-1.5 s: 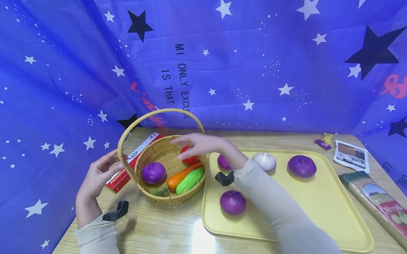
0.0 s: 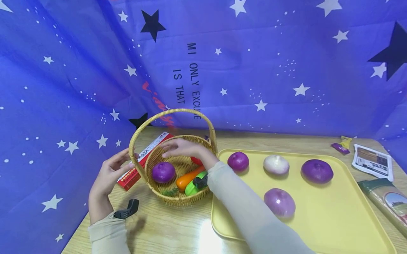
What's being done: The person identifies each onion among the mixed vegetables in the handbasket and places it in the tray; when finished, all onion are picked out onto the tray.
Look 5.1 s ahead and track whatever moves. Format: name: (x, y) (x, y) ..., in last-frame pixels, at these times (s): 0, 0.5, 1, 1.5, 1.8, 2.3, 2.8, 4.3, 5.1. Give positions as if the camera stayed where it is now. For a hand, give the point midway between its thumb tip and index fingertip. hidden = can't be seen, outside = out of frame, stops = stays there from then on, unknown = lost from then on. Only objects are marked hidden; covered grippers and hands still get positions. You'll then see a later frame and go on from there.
purple onion: (164, 172) (164, 172) (163, 173) (163, 173) (163, 171) (163, 158) (172, 154) (232, 160) (280, 164)
right hand: (170, 150) (170, 164) (169, 171) (167, 172) (167, 170) (169, 157) (178, 154) (234, 159) (281, 162)

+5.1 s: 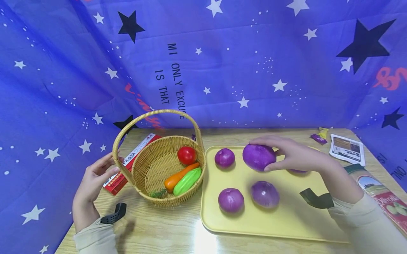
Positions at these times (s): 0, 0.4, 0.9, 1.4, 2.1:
purple onion: (259, 157) (283, 162) (304, 173) (307, 192) (308, 202)
right hand: (261, 155) (285, 161) (306, 172) (309, 187) (310, 198)

